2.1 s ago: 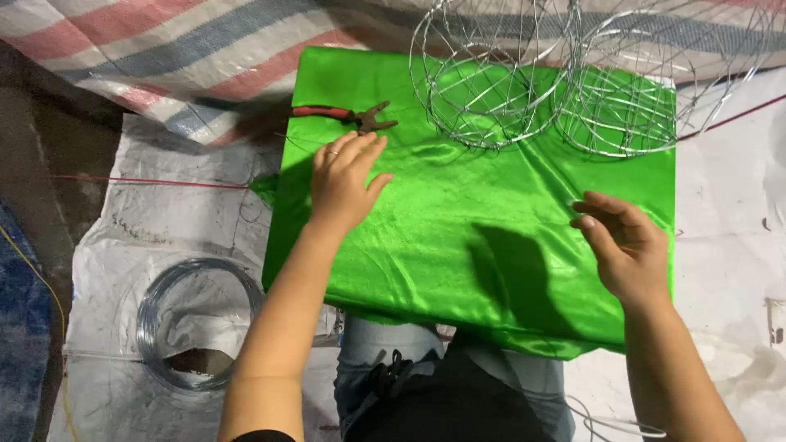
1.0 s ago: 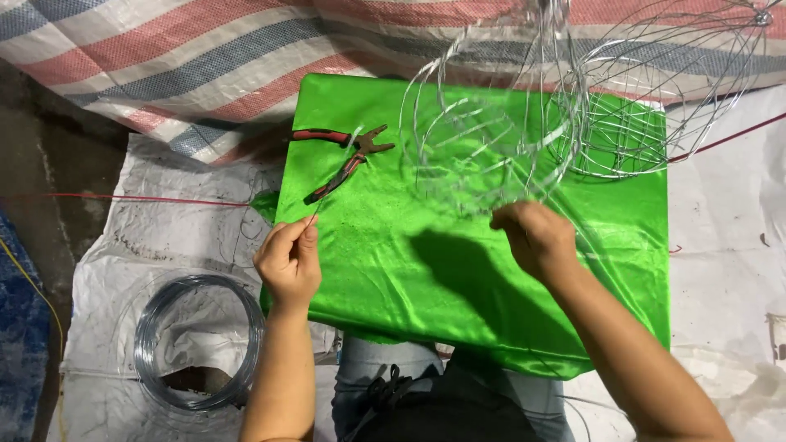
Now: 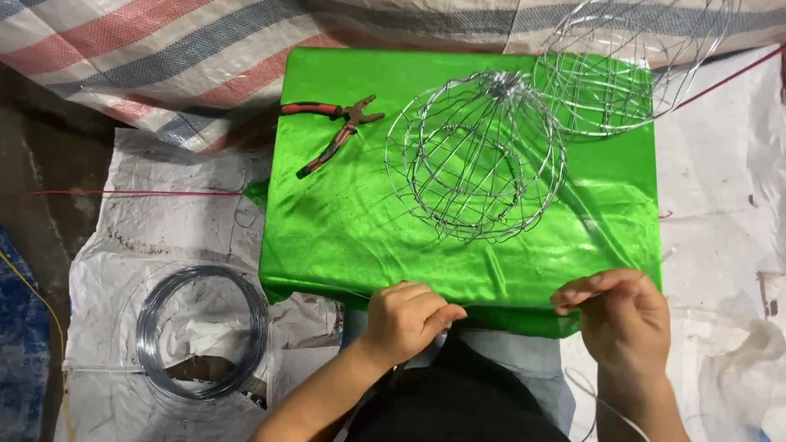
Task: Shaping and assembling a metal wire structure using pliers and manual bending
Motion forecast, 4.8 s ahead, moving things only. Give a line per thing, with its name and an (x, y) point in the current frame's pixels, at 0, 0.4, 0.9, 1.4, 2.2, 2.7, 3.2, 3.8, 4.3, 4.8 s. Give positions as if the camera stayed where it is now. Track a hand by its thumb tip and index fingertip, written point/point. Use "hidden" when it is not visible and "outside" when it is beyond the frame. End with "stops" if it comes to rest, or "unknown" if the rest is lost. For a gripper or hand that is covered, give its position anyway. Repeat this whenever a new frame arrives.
wire cage frame: (479, 153) (479, 153) (479, 153) (479, 153) (479, 153) (479, 153) (479, 153) (479, 153) (479, 153) (507, 128)
length of thin wire: (491, 307) (484, 317) (474, 307) (449, 283) (454, 281) (483, 293) (518, 264) (502, 275) (499, 281) (509, 269)
left hand: (465, 307)/(432, 322) (463, 316)/(463, 322) (444, 303)/(451, 304) (444, 289)/(452, 280) (452, 290)/(462, 275) (455, 304)/(468, 288) (388, 269)/(401, 258) (395, 271)/(400, 265) (428, 226)/(404, 178) (450, 158)/(439, 144)
right hand: (620, 285)/(599, 288) (620, 292)/(595, 294) (576, 290)/(562, 300) (765, 436)/(653, 385) (520, 400)/(504, 383) (653, 244)/(643, 240) (719, 249)/(715, 246) (637, 250)/(637, 240) (609, 244)/(607, 237) (598, 239)/(591, 228)

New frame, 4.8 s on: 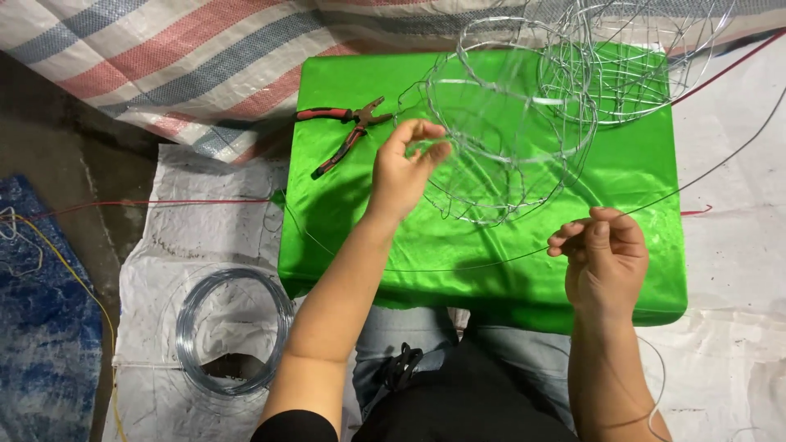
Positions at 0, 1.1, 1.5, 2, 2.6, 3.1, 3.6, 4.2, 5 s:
wire cage frame: (506, 117) (436, 72) (505, 111) (509, 131) (490, 158) (490, 158) (490, 158) (507, 143) (486, 82)
length of thin wire: (516, 258) (465, 266) (471, 265) (496, 257) (527, 289) (484, 305) (408, 320) (400, 306) (400, 295)
left hand: (450, 148)/(441, 135) (454, 178)/(456, 168) (472, 203)/(463, 201) (485, 234)/(490, 215) (459, 282)/(453, 246) (413, 321)/(422, 312) (354, 300)/(356, 273) (441, 218)/(425, 211) (487, 167)/(470, 172)
right hand: (604, 224)/(597, 214) (546, 223)/(540, 208) (544, 226)/(538, 212) (545, 230)/(542, 219) (610, 252)/(613, 245) (612, 250)/(603, 249) (533, 277)/(542, 270) (510, 283)/(512, 280) (532, 259)/(534, 253)

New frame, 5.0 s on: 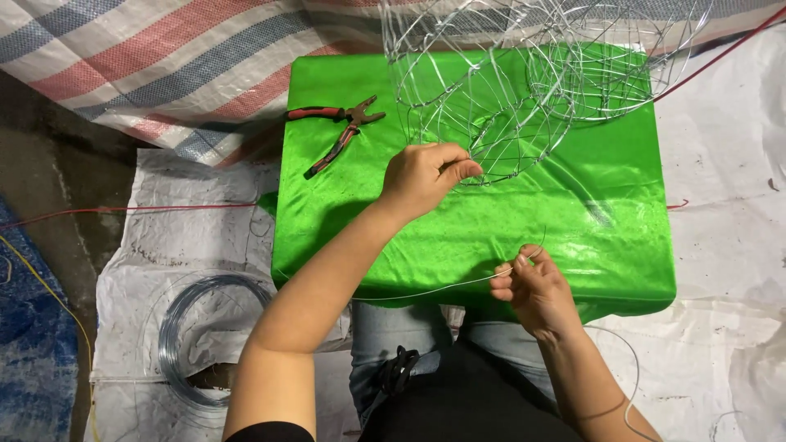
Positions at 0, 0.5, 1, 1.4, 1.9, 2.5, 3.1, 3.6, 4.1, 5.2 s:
wire cage frame: (481, 80) (474, 79) (480, 84) (491, 101) (521, 142) (521, 149) (526, 129) (495, 96) (486, 79) (498, 123)
length of thin wire: (393, 297) (411, 272) (422, 237) (429, 251) (428, 243) (420, 241) (434, 243) (427, 243) (431, 262) (432, 271)
left hand: (480, 165)/(463, 171) (481, 170)/(459, 184) (465, 204)/(450, 198) (458, 231)/(443, 217) (450, 225)/(433, 220) (441, 196)/(441, 189) (433, 177)/(440, 159) (402, 158)/(403, 129) (425, 144)/(416, 118) (400, 262)/(398, 228)
right hand: (522, 256)/(523, 251) (553, 236)/(558, 230) (571, 214)/(573, 210) (570, 216)/(570, 206) (576, 209)/(589, 194) (558, 215)/(587, 192) (552, 217)/(578, 193) (571, 217)/(589, 195) (583, 220)/(585, 204) (538, 234)/(543, 221)

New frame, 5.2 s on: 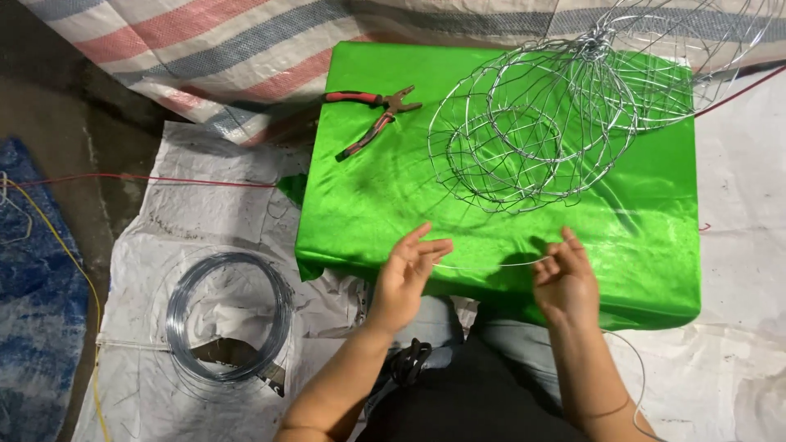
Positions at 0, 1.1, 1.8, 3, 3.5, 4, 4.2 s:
wire cage frame: (534, 125) (538, 74) (529, 77) (531, 86) (530, 88) (531, 85) (532, 78)
length of thin wire: (454, 268) (296, 260) (409, 129) (490, 62) (525, 50) (517, 40) (505, 24)
left hand: (427, 255)/(426, 221) (268, 255)/(273, 214) (412, 105)/(415, 9) (510, 10)/(507, 40) outside/(547, 32) outside outside
right hand: (564, 241)/(570, 228) (590, 132)/(604, 104) (563, 148)/(579, 113) (551, 169)/(561, 138) (508, 193)/(566, 129) (497, 192)/(559, 137) (494, 194)/(547, 142)

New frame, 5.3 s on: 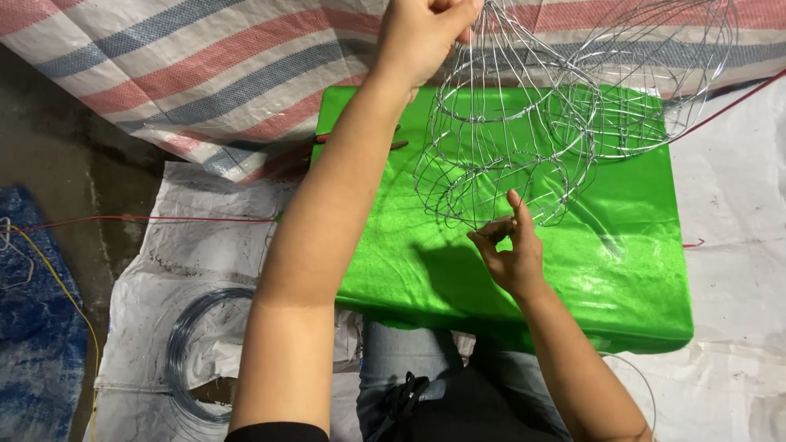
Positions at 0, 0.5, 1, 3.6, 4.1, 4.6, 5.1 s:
red-handled pliers: (394, 145) (394, 145) (394, 145) (394, 145) (394, 145) (376, 145) (370, 166)
wire cage frame: (506, 125) (516, 116) (518, 116) (533, 141) (541, 166) stops
length of thin wire: (474, 86) (507, 88) (531, 65) hidden (109, 278) (205, 268) (139, 330)
right hand: (475, 235)/(510, 193) (500, 219)/(550, 162) (495, 223)/(540, 163) (540, 235)/(574, 198) (390, 245)/(394, 214) (346, 196)/(365, 179) (384, 189)/(386, 164)

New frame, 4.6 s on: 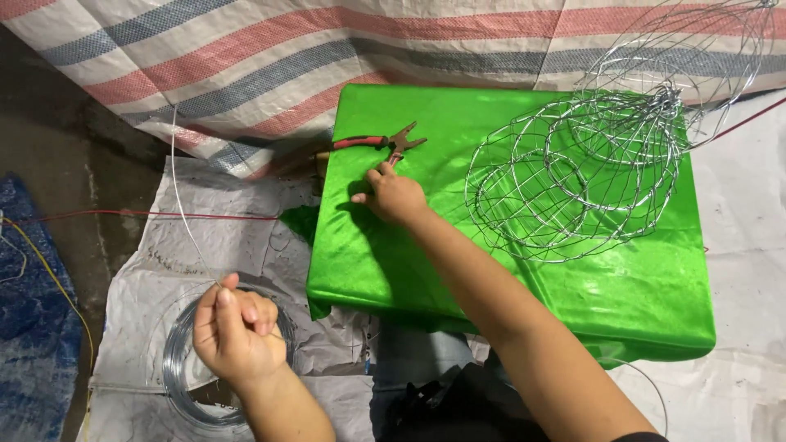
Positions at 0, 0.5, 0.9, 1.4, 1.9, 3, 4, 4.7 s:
red-handled pliers: (389, 147) (383, 170) (455, 282) (523, 345) (525, 328) (401, 362) (429, 367) (653, 278)
length of thin wire: (219, 282) (150, 352) (193, 332) (409, 274) (420, 269) (432, 277) (405, 306) (380, 243)
left hand: (224, 296)/(229, 282) (154, 365)/(161, 349) (202, 353)/(211, 332) (408, 289)/(418, 273) (421, 273)/(434, 278) (393, 355)/(392, 361) (406, 366)/(411, 371) (383, 304)/(385, 300)
right hand: (355, 199)/(374, 181) (394, 192)/(396, 166) (453, 308)/(437, 265) (491, 353)/(474, 329) (468, 321)/(465, 314) (425, 379)/(416, 361) (462, 379)/(438, 353) (632, 280)/(667, 246)

